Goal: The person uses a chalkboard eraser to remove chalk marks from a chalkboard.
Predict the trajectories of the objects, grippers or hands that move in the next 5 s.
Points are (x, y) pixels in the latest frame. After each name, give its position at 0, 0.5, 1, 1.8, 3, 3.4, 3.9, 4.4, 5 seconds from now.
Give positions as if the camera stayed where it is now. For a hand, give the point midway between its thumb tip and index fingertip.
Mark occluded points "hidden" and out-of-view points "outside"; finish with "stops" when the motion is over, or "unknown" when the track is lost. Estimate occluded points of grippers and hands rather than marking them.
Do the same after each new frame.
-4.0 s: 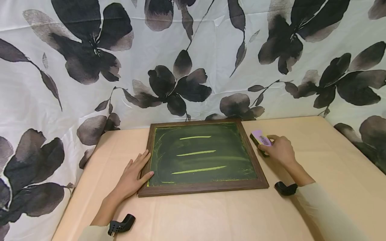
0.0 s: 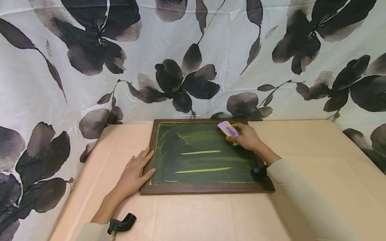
purple and yellow chalkboard eraser: (229, 130) (224, 128) (190, 130) (180, 134) (230, 140) (223, 142) (210, 141) (190, 142) (177, 143)
right hand: (235, 131) (229, 129) (194, 130) (185, 135) (235, 140) (228, 142) (214, 142) (194, 145) (182, 145)

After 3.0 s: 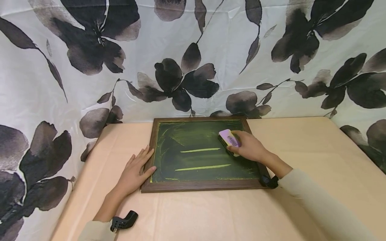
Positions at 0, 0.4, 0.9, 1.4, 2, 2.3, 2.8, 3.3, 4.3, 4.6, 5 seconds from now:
purple and yellow chalkboard eraser: (229, 139) (222, 140) (209, 140) (189, 140) (176, 142) (187, 141) (217, 137) (233, 136) (176, 138) (173, 141) (169, 146)
right hand: (234, 139) (227, 141) (214, 141) (193, 143) (181, 144) (191, 143) (222, 137) (239, 136) (181, 139) (177, 142) (174, 147)

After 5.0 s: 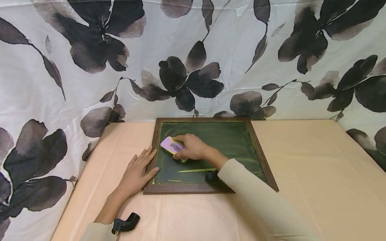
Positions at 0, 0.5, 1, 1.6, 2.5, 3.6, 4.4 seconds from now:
purple and yellow chalkboard eraser: (173, 146) (205, 147) (246, 150) (245, 155) (233, 156) (176, 162) (224, 156)
right hand: (177, 147) (209, 147) (250, 151) (249, 156) (237, 158) (180, 162) (229, 158)

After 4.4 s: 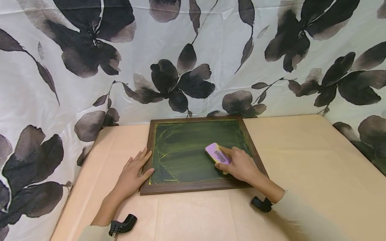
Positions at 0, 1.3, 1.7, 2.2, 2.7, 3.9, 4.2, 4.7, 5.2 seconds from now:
purple and yellow chalkboard eraser: (218, 155) (213, 144) (188, 146) (168, 152) (165, 160) (167, 175) (167, 175) (191, 156) (275, 139)
right hand: (222, 156) (217, 145) (191, 147) (171, 154) (169, 162) (172, 176) (172, 175) (196, 157) (278, 139)

